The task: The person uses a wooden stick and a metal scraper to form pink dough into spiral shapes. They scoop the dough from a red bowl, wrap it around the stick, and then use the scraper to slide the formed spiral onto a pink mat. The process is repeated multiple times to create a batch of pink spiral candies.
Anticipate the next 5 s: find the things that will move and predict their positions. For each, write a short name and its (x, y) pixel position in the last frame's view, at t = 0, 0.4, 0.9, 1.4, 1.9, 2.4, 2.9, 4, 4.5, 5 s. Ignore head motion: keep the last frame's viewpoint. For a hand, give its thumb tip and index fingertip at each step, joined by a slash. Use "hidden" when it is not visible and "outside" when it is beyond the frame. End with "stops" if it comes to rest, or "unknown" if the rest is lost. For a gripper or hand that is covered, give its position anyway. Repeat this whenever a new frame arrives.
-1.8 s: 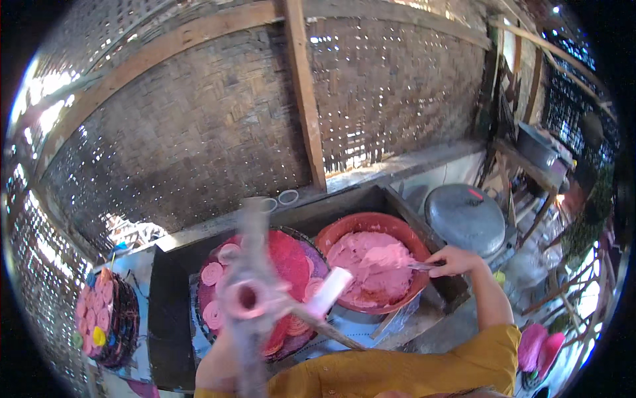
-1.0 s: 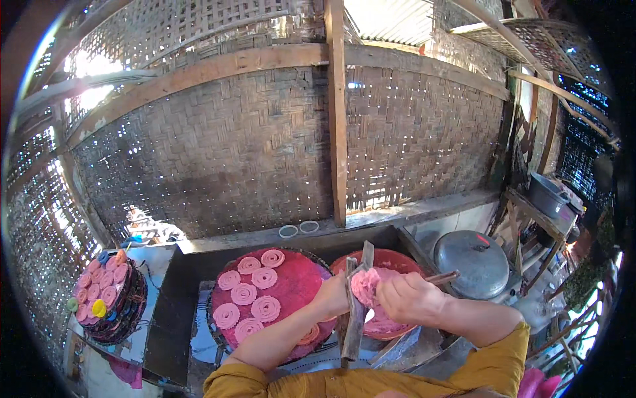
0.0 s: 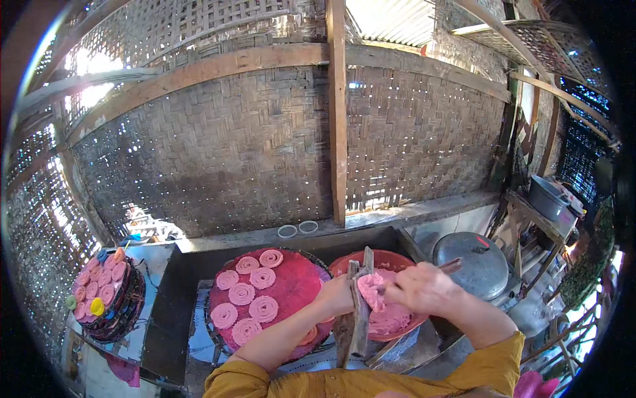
wooden press handle with brass barrel: (363, 298) (350, 291) (348, 292) (365, 304) (359, 295) (343, 268) (344, 266) (283, 284) (290, 310) (291, 301)
wooden press handle with white plunger: (346, 318) (344, 314) (339, 313) (349, 327) (345, 321) (348, 305) (352, 306) (354, 300) (316, 279) (305, 286)
flat dough scraper: (407, 283) (417, 260) (414, 279) (409, 285) (399, 287) (397, 290) (392, 295) hidden hidden hidden
scoop of pink dough: (372, 290) (360, 280) (363, 278) (372, 292) (365, 283) (348, 262) (344, 258) (282, 285) hidden hidden
left hand: (366, 298)/(363, 283) (356, 289)/(355, 274) (356, 292)/(355, 275) (368, 309)/(362, 291) (364, 296)/(363, 280) (352, 265)/(353, 252) (352, 268)/(352, 261) (304, 291)/(298, 252) (307, 330)/(304, 295) (310, 327)/(306, 302)
right hand: (400, 293)/(401, 289) (424, 273)/(432, 257) (425, 286)/(430, 272) (406, 289)/(419, 284) (411, 290)/(403, 285) (405, 296)/(411, 286) (400, 297)/(408, 286) (397, 288)/(341, 301) (328, 337)/(326, 281) (314, 343)/(310, 298)

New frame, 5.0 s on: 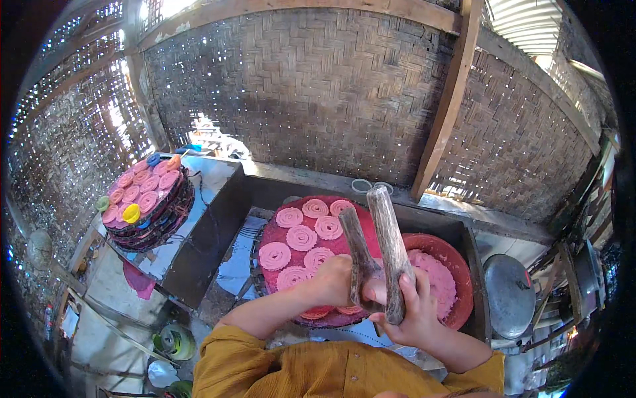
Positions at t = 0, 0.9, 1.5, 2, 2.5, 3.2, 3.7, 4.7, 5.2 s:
wooden press handle with brass barrel: (360, 267) (361, 280) (345, 269) (334, 260) (321, 260) (308, 248) (351, 282) (445, 266) (434, 282)
wooden press handle with white plunger: (394, 261) (399, 245) (368, 246) (355, 244) (343, 250) (333, 245) (376, 268) (475, 265) (468, 267)
left hand: (368, 300)/(375, 273) (341, 223)/(341, 150) (278, 203)/(321, 175) (249, 210)/(301, 159) (228, 211)/(283, 153) (218, 208)/(275, 146) (306, 219)/(347, 219) (339, 311)/(337, 296) (388, 180)/(419, 189)
right hand: (371, 323)/(400, 278) (420, 286)/(381, 290) (415, 288)/(393, 284) (418, 307)/(396, 289) (412, 318)/(394, 291) (404, 314)/(389, 280) (419, 335)/(402, 306) (468, 320)/(455, 295) (465, 323)/(441, 294)

